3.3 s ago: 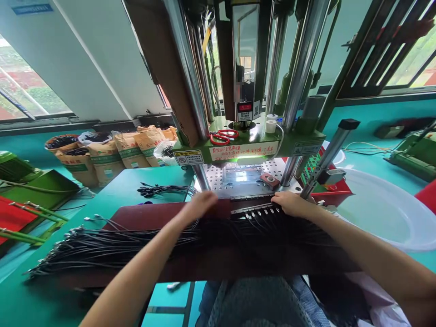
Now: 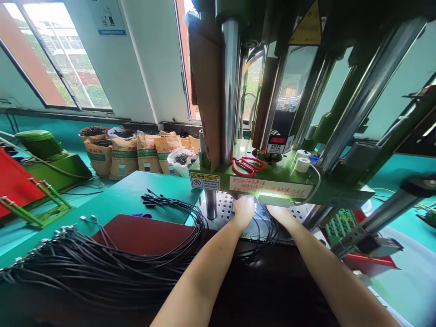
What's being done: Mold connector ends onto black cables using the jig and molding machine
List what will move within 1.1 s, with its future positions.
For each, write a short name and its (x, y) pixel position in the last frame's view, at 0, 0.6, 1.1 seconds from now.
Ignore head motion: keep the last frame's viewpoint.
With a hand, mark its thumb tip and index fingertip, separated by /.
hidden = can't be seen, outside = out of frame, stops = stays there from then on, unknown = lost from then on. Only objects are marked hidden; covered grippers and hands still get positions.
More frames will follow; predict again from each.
left hand: (250, 202)/(252, 203) (259, 202)/(260, 203) (256, 201)/(258, 201)

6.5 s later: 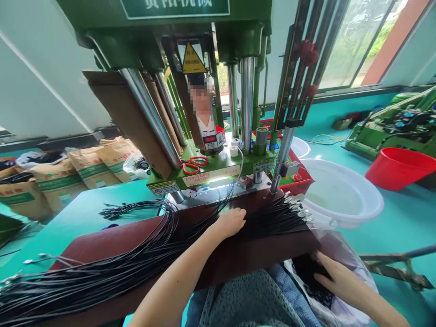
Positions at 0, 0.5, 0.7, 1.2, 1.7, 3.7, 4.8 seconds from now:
bunch of black cables: hidden (246, 213) (258, 219) (259, 265) (283, 214) (265, 264) (240, 255)
left hand: (244, 222)/(242, 219) (236, 215)/(237, 213) (235, 231)/(237, 230) (237, 319)/(237, 307) (279, 219)/(273, 232) (269, 278)/(272, 268) (244, 224)/(244, 231)
right hand: (315, 272)/(305, 253) (275, 233)/(263, 210) (289, 199)/(279, 191) (254, 247)/(242, 249) (294, 206)/(292, 203) (255, 254)/(246, 256) (251, 195)/(244, 192)

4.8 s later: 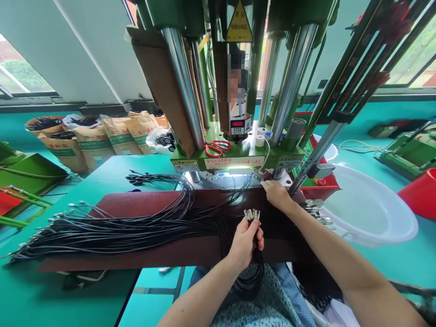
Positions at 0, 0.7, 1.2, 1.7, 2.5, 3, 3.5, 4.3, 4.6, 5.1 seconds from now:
long metal jig bar: (255, 188) (279, 210) (281, 213) (282, 212) (271, 212) (273, 211) (269, 215) stops
bunch of black cables: (252, 245) (263, 249) (263, 248) (256, 245) (260, 250) (259, 252) (257, 253) (256, 254) stops
left hand: (261, 218)/(259, 224) (287, 232)/(277, 233) (290, 237)/(280, 237) (273, 219)/(270, 225) (283, 228)/(273, 233) (273, 220)/(265, 226) (272, 222)/(264, 228) (267, 217)/(261, 227) (267, 218)/(262, 226) (260, 215)/(252, 234)
right hand: (268, 189)/(261, 185) (291, 223)/(280, 216) (291, 225)/(281, 215) (291, 226)/(283, 215) (284, 232)/(277, 219) (288, 230)/(279, 219) (281, 233)/(274, 221) (284, 233)/(275, 222) stops

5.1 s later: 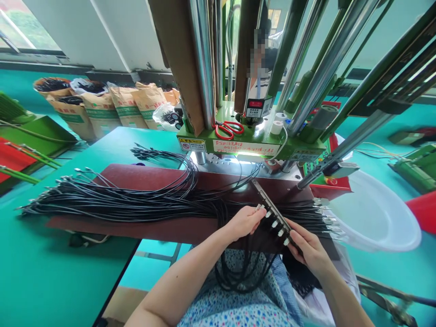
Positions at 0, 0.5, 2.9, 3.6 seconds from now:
long metal jig bar: (272, 208) (269, 211) (263, 193) (261, 188)
bunch of black cables: (253, 245) (253, 247) (264, 217) (261, 209)
left hand: (266, 207)/(255, 225) (268, 209)/(252, 223) (243, 209)/(243, 197) unknown
right hand: (290, 230)/(279, 218) (288, 232)/(276, 220) (284, 197)/(281, 194) (278, 182)/(275, 182)

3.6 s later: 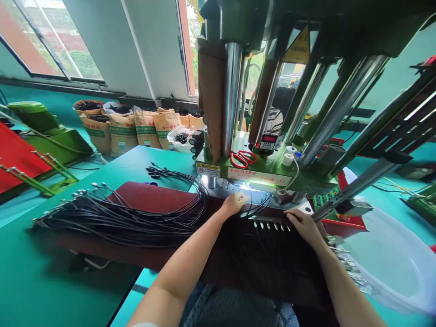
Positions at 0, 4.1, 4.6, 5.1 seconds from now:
bunch of black cables: hidden (171, 186) (179, 180) (184, 177)
right hand: (289, 214)/(285, 214) (292, 190)/(293, 194) (291, 209)/(289, 207) (299, 225)/(285, 221)

